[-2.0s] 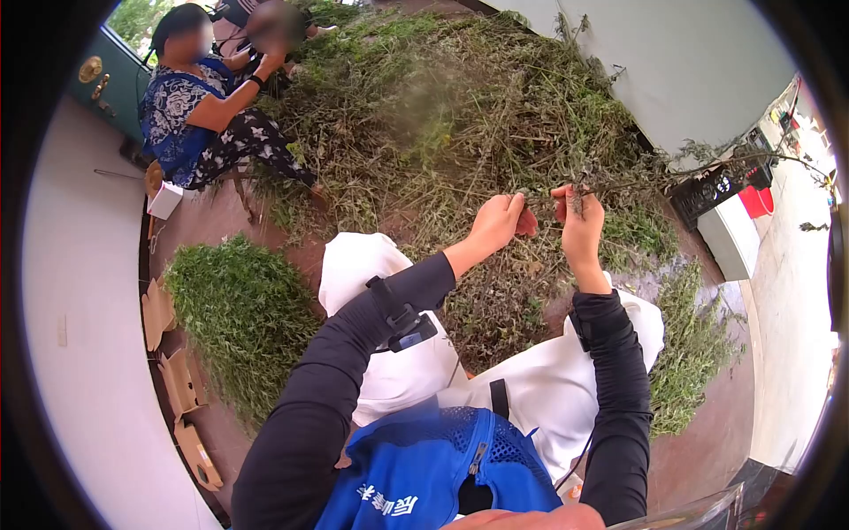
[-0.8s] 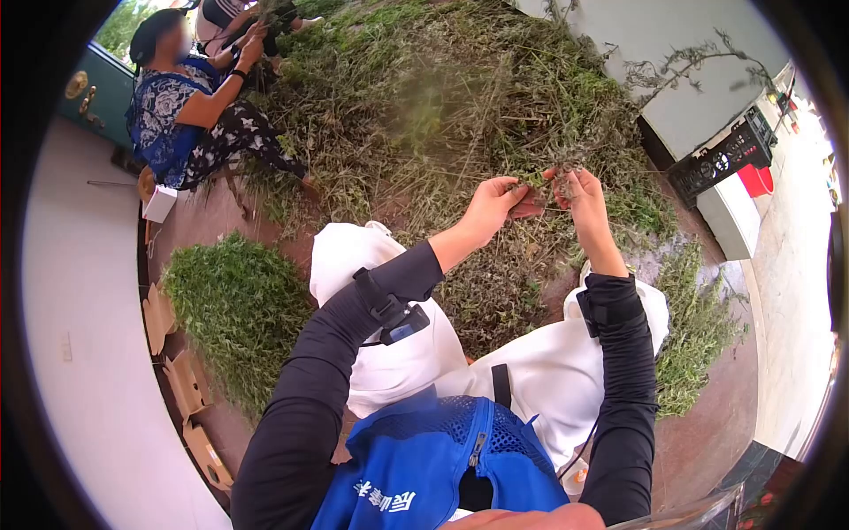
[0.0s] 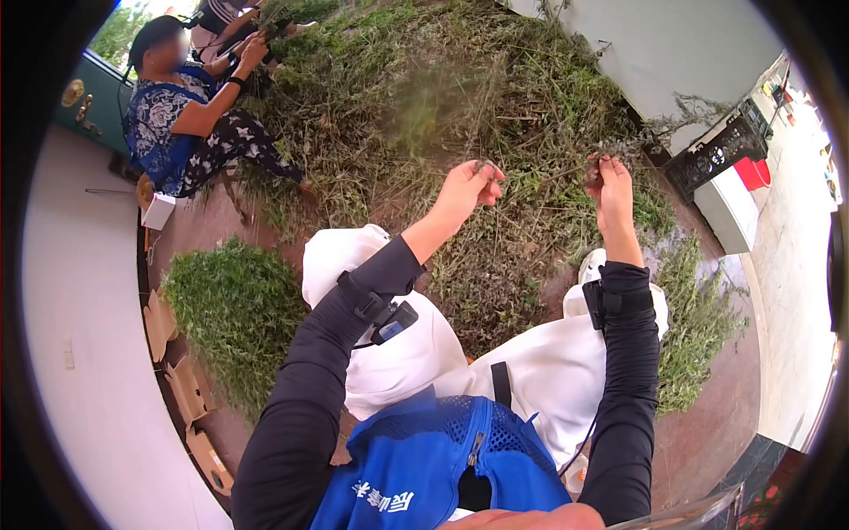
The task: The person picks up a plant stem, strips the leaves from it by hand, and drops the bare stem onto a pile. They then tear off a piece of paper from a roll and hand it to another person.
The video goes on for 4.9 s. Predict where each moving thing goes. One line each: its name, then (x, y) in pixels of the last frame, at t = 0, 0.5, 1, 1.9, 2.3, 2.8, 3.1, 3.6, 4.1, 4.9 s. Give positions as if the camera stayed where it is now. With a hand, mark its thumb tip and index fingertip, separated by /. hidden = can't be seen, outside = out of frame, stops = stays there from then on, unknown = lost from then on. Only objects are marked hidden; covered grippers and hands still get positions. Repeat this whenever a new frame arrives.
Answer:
long leafy plant stem: (637, 143) (587, 133) (597, 142) (602, 144) (598, 132) (643, 143) (599, 138) (583, 125) (587, 130) (586, 141)
left hand: (493, 171)/(500, 174) (522, 214)/(521, 192) (520, 210)/(528, 216) (511, 174)/(517, 184) (509, 186)/(507, 173) (506, 243)/(495, 213) (529, 249)/(525, 209) (528, 188)/(533, 205) (530, 188)/(527, 215) (522, 188)/(528, 213)
right hand: (604, 154)/(592, 159) (536, 181)/(540, 199) (568, 167)/(554, 175) (566, 163)/(556, 173) (579, 155)/(568, 166) (616, 163)/(603, 173) (573, 170)/(561, 180) (540, 175)/(535, 183) (545, 175)/(542, 181) (547, 185)/(544, 187)

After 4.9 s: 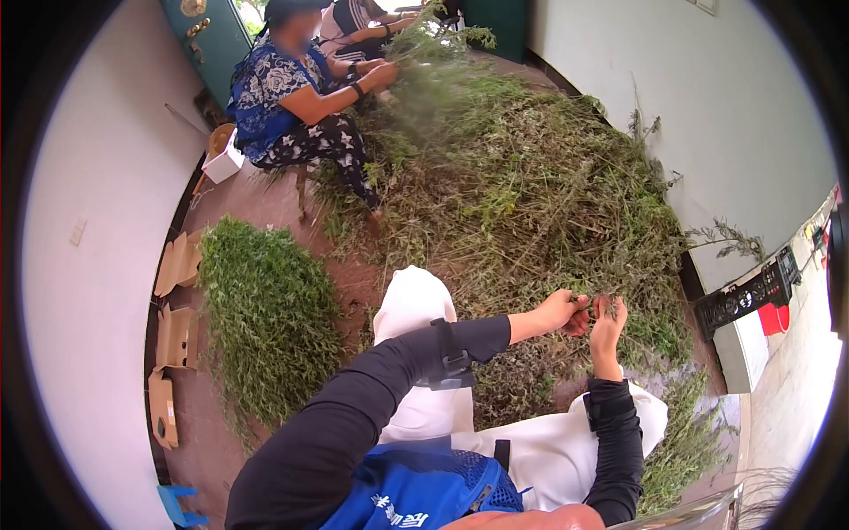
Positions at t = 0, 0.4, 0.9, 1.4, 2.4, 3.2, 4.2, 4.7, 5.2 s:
long leafy plant stem: (647, 269) (668, 274) (648, 270) (639, 278) (628, 271) (622, 306) (626, 282) (576, 285) (560, 251)
left hand: (585, 294)/(583, 316) (562, 318)/(564, 318) (591, 309)/(598, 323) (569, 336)/(567, 345) (588, 308)/(578, 302) (582, 326)/(580, 326) (591, 318)/(586, 332) (581, 274)/(582, 277) (571, 259)/(573, 263)
right hand: (606, 297)/(602, 298) (649, 285)/(645, 286) (621, 290)/(610, 298) (625, 285)/(618, 294) (618, 280)/(607, 279) (646, 273)/(633, 281) (627, 279)/(615, 283) (569, 306)/(577, 314) (553, 315)/(564, 323)

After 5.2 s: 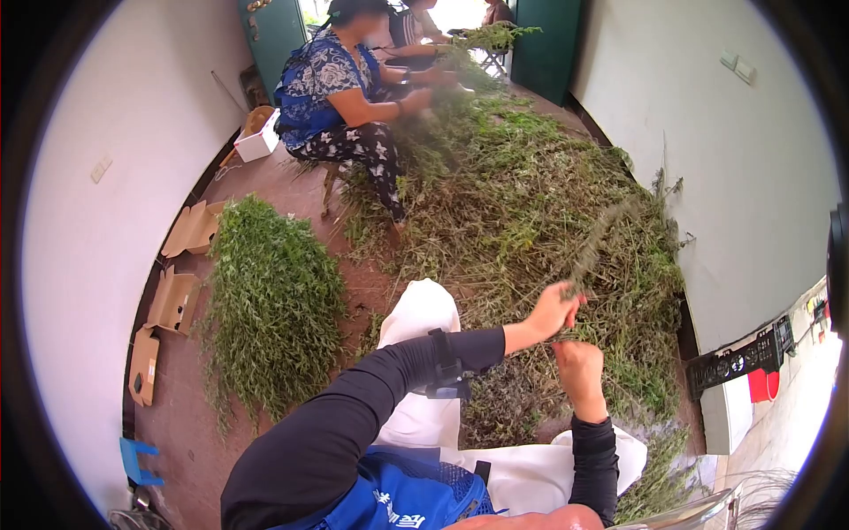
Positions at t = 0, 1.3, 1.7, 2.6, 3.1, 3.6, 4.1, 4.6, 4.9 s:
long leafy plant stem: (573, 289) (611, 333) (670, 337) (636, 343) (625, 333) (631, 342) (636, 343) (632, 344) (624, 345)
left hand: (581, 297)/(582, 302) (588, 325)/(591, 343) (545, 363)/(563, 341) (590, 341)/(583, 355) (593, 343)/(589, 361) (594, 345)/(588, 360) (594, 354)/(585, 368) (589, 348)/(580, 358) (589, 347)/(580, 357)
right hand: (557, 346)/(566, 356) (611, 334)/(608, 338) (674, 336)/(666, 337) (669, 342)/(668, 345) (613, 339)/(612, 335) (658, 343)/(655, 349) (669, 334)/(667, 313) (644, 341)/(637, 345) (646, 342)/(648, 350)

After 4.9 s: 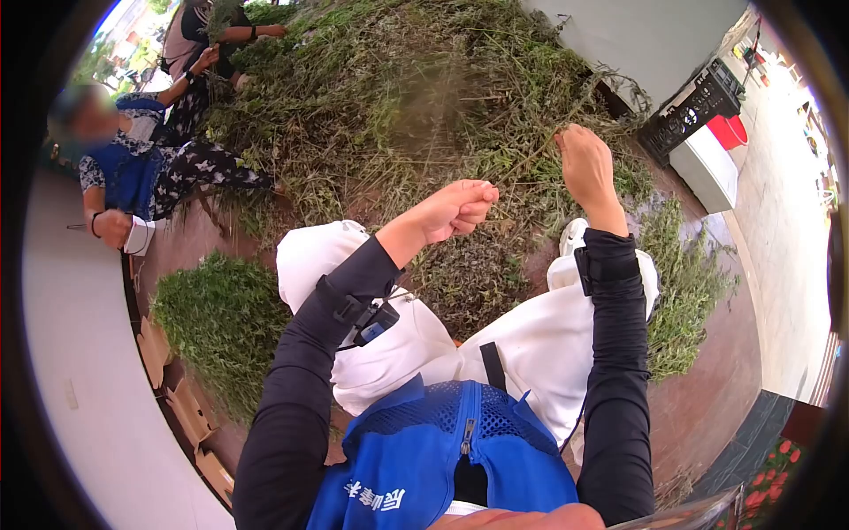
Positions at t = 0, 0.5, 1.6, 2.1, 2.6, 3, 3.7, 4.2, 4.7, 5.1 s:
long leafy plant stem: (531, 156) (473, 171) (453, 183) (425, 154) (442, 178) (452, 194) (475, 183) (499, 177) (493, 163) (460, 162)
white paper roll: hidden hidden (622, 372) (387, 208) (671, 272) (572, 408) (584, 430) stops
left hand: (488, 182)/(484, 200) (466, 174)/(469, 187) (449, 192)/(455, 204) (431, 180)/(440, 178) (434, 189)/(443, 183) (446, 194)/(453, 189) (472, 191)/(478, 190) (478, 193)/(486, 197) (479, 176)/(489, 189) (459, 166)/(465, 178)
right hand: (558, 138)/(567, 145) (684, 266)/(686, 271) (625, 387)/(646, 377) (648, 159)/(691, 102) (674, 277)/(700, 257) (575, 414)/(596, 406) (668, 330)/(664, 329) (536, 135)/(529, 96) (506, 157)/(512, 164) (560, 137)/(567, 135)

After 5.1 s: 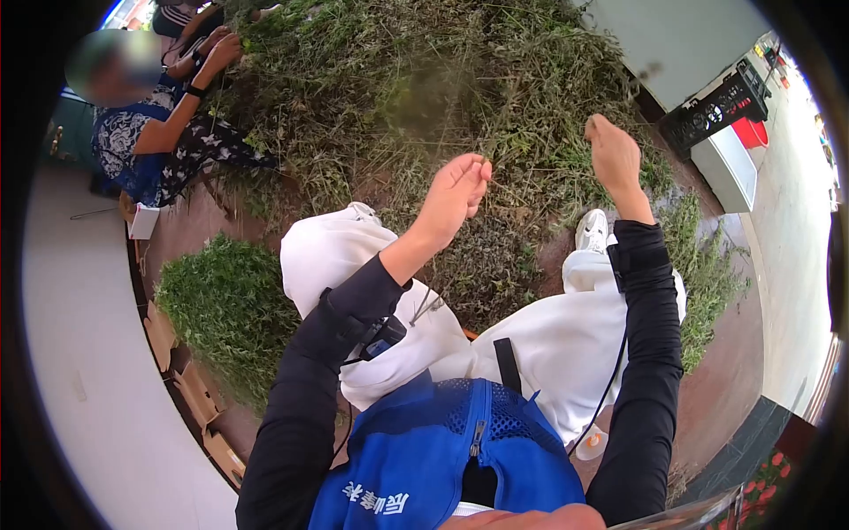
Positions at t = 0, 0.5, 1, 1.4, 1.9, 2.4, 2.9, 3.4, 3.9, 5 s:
long leafy plant stem: (483, 159) (325, 168) (436, 71) (569, 369) (442, 213) (234, 232) (350, 334) hidden hidden hidden
white paper roll: (590, 437) (590, 437) (590, 437) (590, 437) (590, 437) (590, 437) (590, 437) (590, 437) (585, 426) (524, 434)
left hand: (481, 163)/(487, 177) (193, 127)/(198, 130) (188, 165)/(193, 157) (391, 133)/(400, 140) (443, 242)/(451, 215) (247, 249)/(248, 213) (374, 355)/(362, 348) (356, 332)/(346, 325) (285, 249)/(276, 231) (208, 284)/(207, 311)
right hand: (590, 133)/(598, 130) (472, 263)/(476, 272) (627, 166)/(622, 163) (615, 202)/(609, 195) (459, 189)/(459, 179) (475, 237)/(451, 190) (718, 333)/(733, 317) (607, 409)/(615, 407) (566, 419)/(581, 422) (570, 348)/(533, 330)

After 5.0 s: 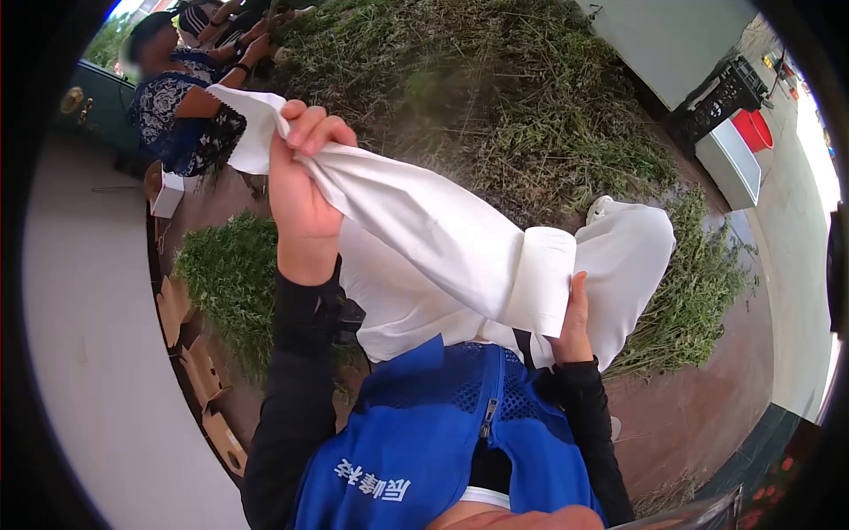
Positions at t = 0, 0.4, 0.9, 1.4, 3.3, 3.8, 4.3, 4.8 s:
white paper roll: (543, 281) (558, 277) (568, 278) (618, 226) hidden hidden (702, 256) (696, 338)
piece of white paper: (385, 205) (455, 194) (477, 237) (394, 221) (245, 65) hidden hidden hidden
left hand: (286, 114)/(283, 121) (467, 278)/(486, 189) (461, 293)/(486, 255) (399, 261)/(405, 195) (256, 69)/(252, 64) unknown
right hand: (581, 271)/(545, 259) (600, 291)/(556, 262) (607, 288)/(576, 267) (612, 233)/(641, 209) (683, 195)/(699, 202) unknown

